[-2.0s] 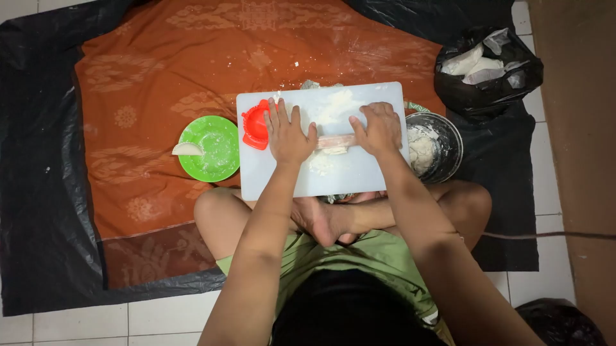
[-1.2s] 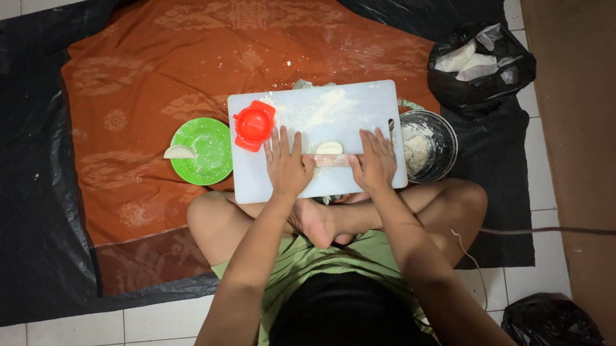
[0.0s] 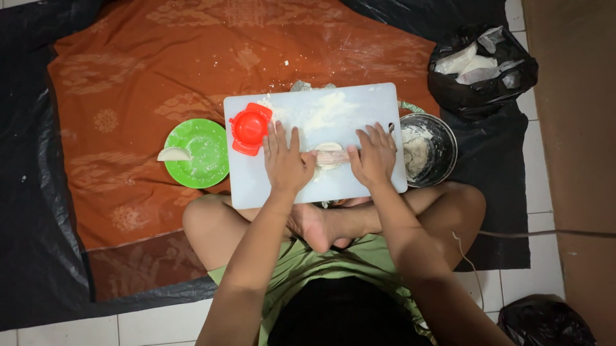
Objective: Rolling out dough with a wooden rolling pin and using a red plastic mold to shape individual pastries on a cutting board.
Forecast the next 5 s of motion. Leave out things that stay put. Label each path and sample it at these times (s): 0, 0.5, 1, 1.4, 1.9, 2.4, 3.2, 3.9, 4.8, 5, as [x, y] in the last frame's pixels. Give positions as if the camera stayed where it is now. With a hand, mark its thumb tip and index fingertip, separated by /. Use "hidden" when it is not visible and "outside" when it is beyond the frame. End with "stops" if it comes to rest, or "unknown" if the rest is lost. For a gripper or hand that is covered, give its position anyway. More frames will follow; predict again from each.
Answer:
wooden rolling pin: [331, 158] [331, 172] [328, 145] [332, 144] [332, 170] [332, 150] [329, 154] [348, 130] [339, 160] [332, 173]
left hand: [311, 152]/[295, 129] [315, 177]/[298, 155] [316, 131]/[295, 112] [319, 132]/[299, 113] [319, 176]/[305, 155] [317, 145]/[301, 128] [313, 151]/[303, 136] [345, 168]/[330, 147] [316, 185]/[316, 178] [317, 165]/[300, 145]
right hand: [349, 146]/[358, 131] [351, 172]/[360, 152] [344, 116]/[357, 102] [346, 116]/[357, 106] [354, 169]/[363, 148] [347, 131]/[360, 116] [348, 146]/[357, 131] [369, 161]/[381, 149] [370, 177]/[375, 163] [350, 181]/[350, 167]

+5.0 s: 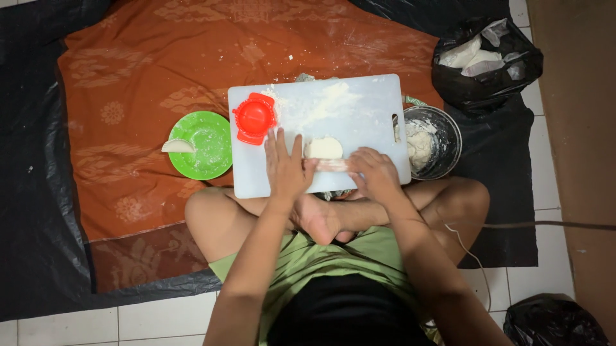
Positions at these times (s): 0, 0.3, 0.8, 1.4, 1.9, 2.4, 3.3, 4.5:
wooden rolling pin: [332, 165] [327, 147] [326, 158] [328, 150] [330, 134] [331, 153] [329, 132] [375, 114]
left hand: [317, 156]/[300, 136] [312, 127]/[294, 106] [311, 153]/[287, 130] [313, 145]/[284, 125] [314, 116]/[286, 99] [316, 154]/[290, 132] [315, 114]/[290, 89] [329, 142]/[324, 147]
right hand: [350, 174]/[350, 160] [342, 127]/[351, 109] [344, 157]/[349, 139] [348, 141]/[349, 124] [348, 108]/[352, 97] [352, 150]/[356, 136] [348, 105]/[357, 95] [380, 156]/[393, 139]

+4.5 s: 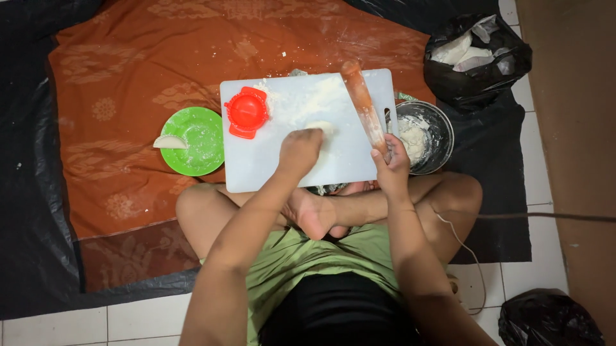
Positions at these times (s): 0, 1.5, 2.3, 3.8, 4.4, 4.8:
wooden rolling pin: [367, 111] [319, 153] [320, 152] [350, 122] [330, 138] [329, 144]
flat white dough round: [318, 136] [314, 140] [316, 144] [323, 152] [329, 136] [327, 140]
left hand: [322, 137]/[317, 142] [301, 146]/[285, 126] [301, 146]/[287, 125] [319, 176]/[313, 158] [315, 126]/[295, 106] [311, 138]/[294, 118]
right hand: [372, 151]/[384, 135] [339, 143]/[351, 128] [345, 145]/[349, 132] [369, 158]/[379, 143] [347, 117]/[354, 100] [346, 128]/[353, 110]

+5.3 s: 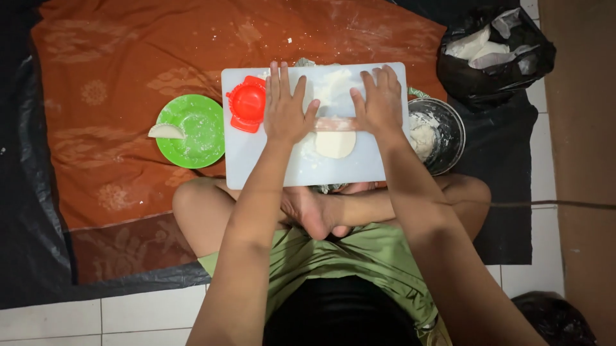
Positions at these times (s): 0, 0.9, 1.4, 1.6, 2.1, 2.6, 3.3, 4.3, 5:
wooden rolling pin: [334, 124] [328, 130] [335, 132] [362, 113] [379, 117] [335, 163] [333, 155] [327, 121] [327, 127]
flat white dough round: [335, 138] [330, 134] [333, 145] [336, 143] [337, 139] [330, 152] [328, 146] [327, 140] [327, 140]
left hand: [317, 100]/[302, 77] [312, 122]/[299, 95] [336, 182]/[335, 167] [350, 162]/[338, 140] [311, 133]/[317, 130] [317, 150]/[300, 130] [318, 151]/[298, 127] [311, 80]/[291, 61] [310, 103]/[288, 78]
right hand: [354, 91]/[363, 75] [345, 108]/[358, 86] [369, 153]/[377, 131] [385, 143]/[401, 124] [394, 147]/[413, 132] [357, 170]/[354, 158] [353, 152]/[353, 129] [354, 81]/[356, 72] [344, 102]/[353, 82]

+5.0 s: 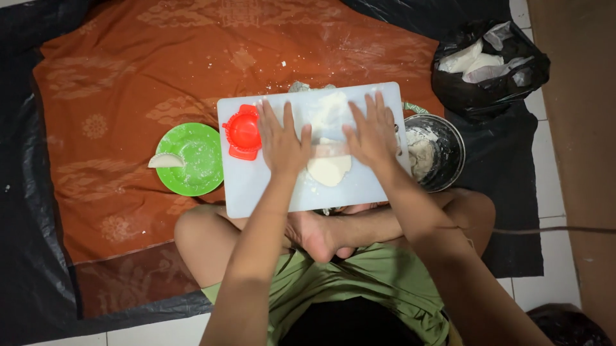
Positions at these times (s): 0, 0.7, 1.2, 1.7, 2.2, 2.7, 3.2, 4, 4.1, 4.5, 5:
wooden rolling pin: [328, 150] [331, 169] [328, 154] [325, 149] [327, 163] [327, 164] [329, 150] [355, 148] [364, 146] [370, 148] [341, 179]
flat white dough round: [329, 162] [330, 165] [329, 160] [333, 160] [334, 163] [333, 162] [335, 158] [334, 163] [337, 162] [346, 172] [346, 173]
left hand: [310, 127]/[287, 105] [317, 165]/[293, 141] [317, 157]/[305, 130] [328, 145]/[305, 119] [332, 169]/[314, 144] [328, 171]/[314, 148] [330, 147]/[314, 125] [338, 188]/[336, 173] [344, 183]/[340, 174] [317, 162]/[323, 158] [333, 160]/[312, 135]
right hand: [344, 125]/[351, 105] [349, 166]/[357, 144] [346, 142]/[350, 118] [348, 128]/[353, 112] [356, 161]/[360, 142] [359, 161]/[362, 141] [358, 133]/[364, 117] [383, 169]/[390, 155] [389, 171]/[398, 156] [395, 171]/[405, 157] [359, 171]/[361, 150]

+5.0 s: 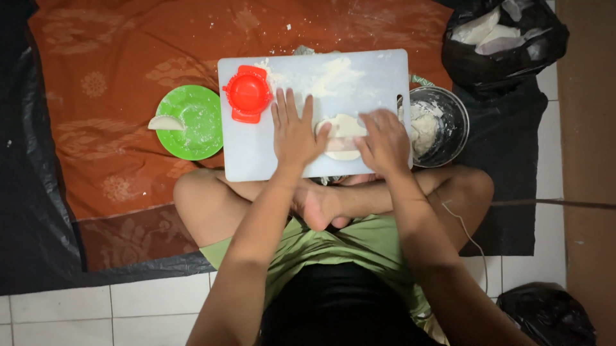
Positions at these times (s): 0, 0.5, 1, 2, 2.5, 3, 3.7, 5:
wooden rolling pin: [337, 144] [335, 147] [331, 135] [333, 121] [334, 118] [333, 136] [333, 148] [404, 103]
left hand: [330, 124]/[309, 98] [327, 138]/[306, 114] [322, 118]/[299, 95] [319, 89]/[295, 68] [323, 90]/[299, 66] [328, 132]/[301, 105] [334, 161]/[307, 130] [326, 151]/[316, 141]
right hand: [355, 136]/[359, 115] [356, 135]/[358, 115] [351, 114]/[357, 95] [350, 80]/[361, 62] [350, 79]/[360, 61] [350, 120]/[358, 98] [360, 158]/[358, 136] [416, 143]/[454, 128]

